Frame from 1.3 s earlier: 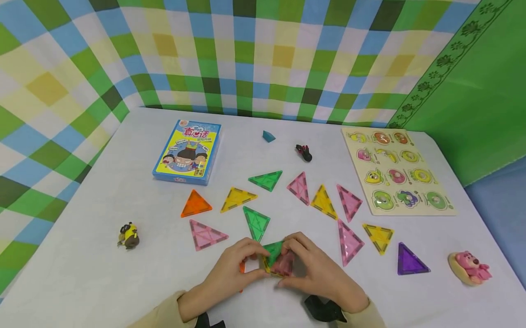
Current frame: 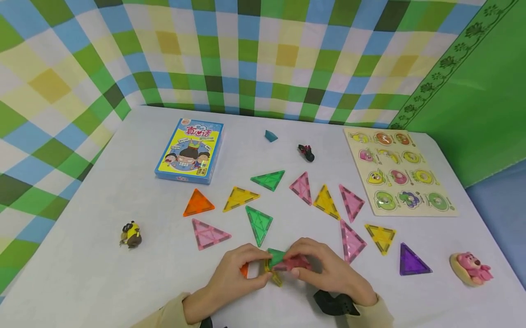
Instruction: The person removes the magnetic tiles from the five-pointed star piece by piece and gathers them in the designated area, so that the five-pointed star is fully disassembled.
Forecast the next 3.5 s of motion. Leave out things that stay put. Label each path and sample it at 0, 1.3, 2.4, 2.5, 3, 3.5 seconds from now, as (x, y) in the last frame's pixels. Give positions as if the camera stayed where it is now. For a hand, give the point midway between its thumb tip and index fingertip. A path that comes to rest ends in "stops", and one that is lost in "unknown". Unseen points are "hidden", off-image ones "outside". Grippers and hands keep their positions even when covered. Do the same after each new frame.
pink triangular magnetic tile: (293, 264) (293, 235) (290, 231) stops
green triangular magnetic tile: (275, 257) (284, 273) (279, 267) (279, 267) (278, 271) (283, 269)
yellow triangular magnetic tile: (272, 273) (281, 286) (274, 276) (274, 276) (269, 268) (268, 268)
right hand: (292, 267) (298, 243) (278, 272) (279, 271) (277, 275) (282, 272)

